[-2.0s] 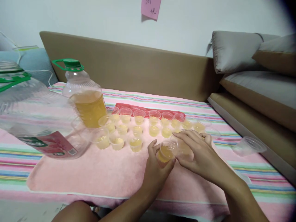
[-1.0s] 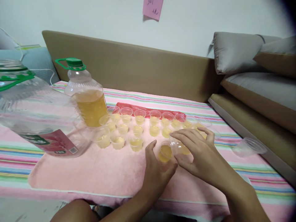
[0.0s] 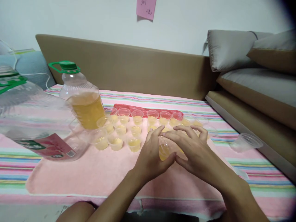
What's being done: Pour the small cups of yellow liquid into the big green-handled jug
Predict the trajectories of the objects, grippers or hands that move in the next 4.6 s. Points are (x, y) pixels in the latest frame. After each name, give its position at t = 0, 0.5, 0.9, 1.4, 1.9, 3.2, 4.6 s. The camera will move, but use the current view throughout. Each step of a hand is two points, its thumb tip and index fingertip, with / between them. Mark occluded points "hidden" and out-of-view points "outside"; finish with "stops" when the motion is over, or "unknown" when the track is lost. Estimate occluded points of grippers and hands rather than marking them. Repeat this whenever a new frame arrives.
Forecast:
small clear plastic cup: (168, 144) (172, 139) (171, 141) (172, 140) (173, 140) (173, 144) (181, 143)
left hand: (173, 153)/(164, 128) (172, 150)/(159, 126) (173, 151)/(160, 126) (172, 151)/(161, 127) (174, 152)/(160, 129) (172, 154)/(167, 136) (168, 158)/(154, 138)
right hand: (179, 149)/(165, 138) (198, 142)/(188, 131) (204, 142)/(187, 132) (205, 143)/(187, 133) (209, 151)/(206, 128) (182, 146)/(193, 129) (192, 139)/(197, 131)

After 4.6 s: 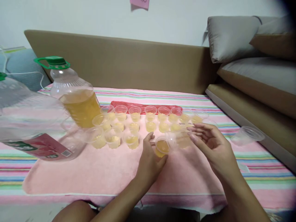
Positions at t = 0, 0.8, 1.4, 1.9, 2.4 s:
small clear plastic cup: (179, 139) (180, 138) (171, 134) (171, 136) (182, 138)
left hand: (166, 154)/(152, 134) (168, 155)/(152, 135) (182, 162)/(180, 149) (172, 147)/(178, 146) (181, 155)/(171, 146)
right hand: (190, 134)/(195, 126) (192, 135)/(197, 125) (183, 136)/(191, 128) (174, 147)/(183, 133) (180, 143)/(188, 126)

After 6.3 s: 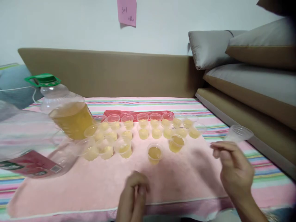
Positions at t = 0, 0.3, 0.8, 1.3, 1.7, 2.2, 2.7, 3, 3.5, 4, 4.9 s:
small clear cup of yellow liquid: (155, 154) (155, 154) (155, 154) (155, 154) (155, 154) (155, 154) (155, 154) (155, 154) (155, 155) (154, 147) (153, 149)
small clear plastic cup: (124, 149) (124, 149) (124, 151) (128, 153) (129, 154) (131, 157) (138, 159) (164, 143) (191, 137) (188, 137) (171, 141)
right hand: (220, 148)/(214, 146) (166, 169)/(172, 153) (162, 167)/(167, 151) (162, 169)/(166, 154) (158, 171)/(161, 155) (137, 166)/(145, 143) (134, 170)/(140, 144) (159, 148)/(165, 127) (188, 136)/(193, 122) (184, 138)/(188, 123) (163, 143)/(168, 128)

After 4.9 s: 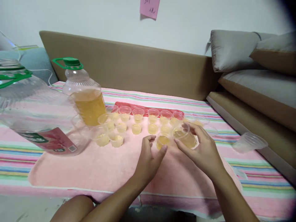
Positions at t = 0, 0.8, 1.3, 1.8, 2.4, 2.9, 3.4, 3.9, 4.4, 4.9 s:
small clear plastic cup: (185, 136) (182, 136) (180, 135) (180, 137) (178, 136) (187, 133) (209, 137) (203, 136) (199, 134) (198, 135)
left hand: (164, 146)/(156, 138) (147, 136)/(151, 147) (148, 137)/(151, 147) (148, 137)/(151, 147) (148, 136)/(151, 147) (148, 137)/(150, 147) (151, 137)/(151, 147) (151, 136)/(151, 147) (150, 136)/(151, 147) (171, 130)/(171, 134)
right hand: (177, 137)/(182, 124) (175, 138)/(178, 125) (175, 137)/(177, 124) (175, 138)/(176, 125) (174, 138)/(175, 125) (179, 134)/(185, 120) (201, 138)/(206, 123) (199, 138)/(198, 123) (200, 139)/(195, 128) (201, 137)/(192, 127)

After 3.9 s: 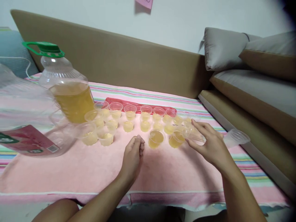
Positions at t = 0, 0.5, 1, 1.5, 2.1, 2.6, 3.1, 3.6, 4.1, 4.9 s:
small clear plastic cup: (194, 134) (190, 131) (189, 132) (189, 127) (189, 125) (192, 122) stops
left hand: (142, 134)/(142, 146) (141, 135)/(142, 146) (162, 127)/(162, 131) (196, 135)/(187, 106) (193, 134)/(187, 112) (196, 131)/(191, 117) (195, 131)/(189, 117) (195, 131)/(189, 117) (194, 131)/(189, 117) (191, 132)/(189, 117)
right hand: (190, 136)/(190, 121) (191, 137)/(187, 125) (192, 134)/(183, 124) (192, 132)/(184, 120) (199, 130)/(204, 112) (225, 117)/(209, 115) (225, 118)/(207, 115) (231, 118)/(218, 109) (229, 119)/(208, 115) (203, 125)/(210, 113)

